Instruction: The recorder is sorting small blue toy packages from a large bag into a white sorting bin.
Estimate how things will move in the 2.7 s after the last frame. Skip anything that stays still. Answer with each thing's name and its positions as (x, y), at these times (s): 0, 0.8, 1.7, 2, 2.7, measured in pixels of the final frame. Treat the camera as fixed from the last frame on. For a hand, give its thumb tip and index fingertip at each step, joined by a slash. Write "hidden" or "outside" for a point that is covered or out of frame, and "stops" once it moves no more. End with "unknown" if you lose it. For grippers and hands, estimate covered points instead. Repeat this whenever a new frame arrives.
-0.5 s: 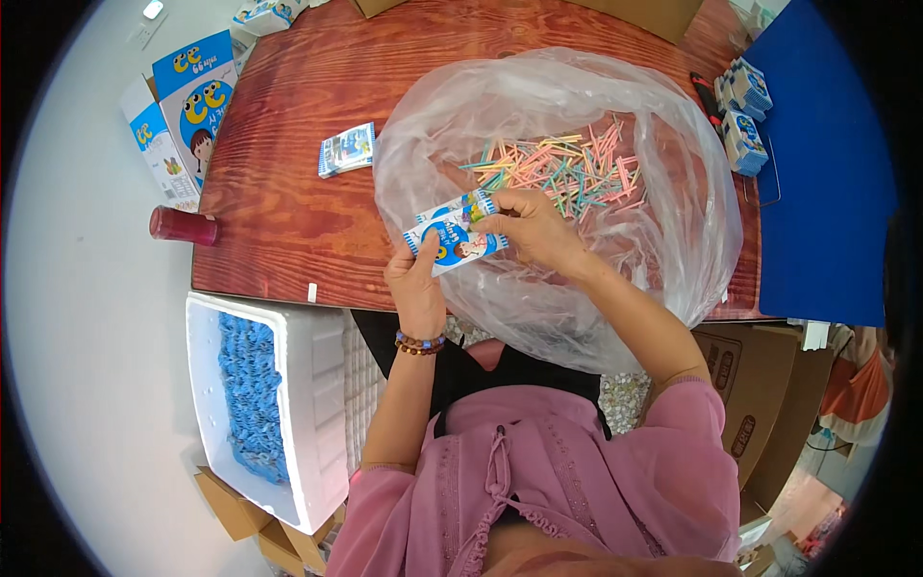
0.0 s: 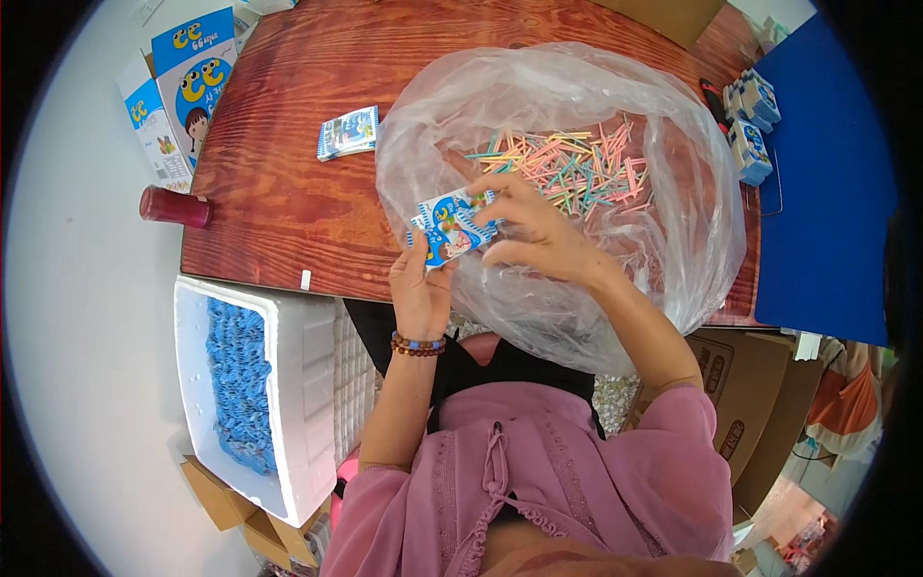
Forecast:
bunch of blue and white cartoon packets: (453, 228) (452, 231) (456, 231) (455, 232) (475, 214)
handful of colorful candy straws: hidden hidden (503, 160) (533, 131) (587, 148)
left hand: (417, 234)/(431, 229) (415, 248)/(433, 243) (413, 252)/(434, 246) (415, 252)/(436, 245) (461, 209)/(475, 204)
right hand: (489, 251)/(484, 226) (511, 241)/(503, 234) (519, 165)/(514, 154) (528, 149)/(526, 143) (586, 138)/(563, 136)

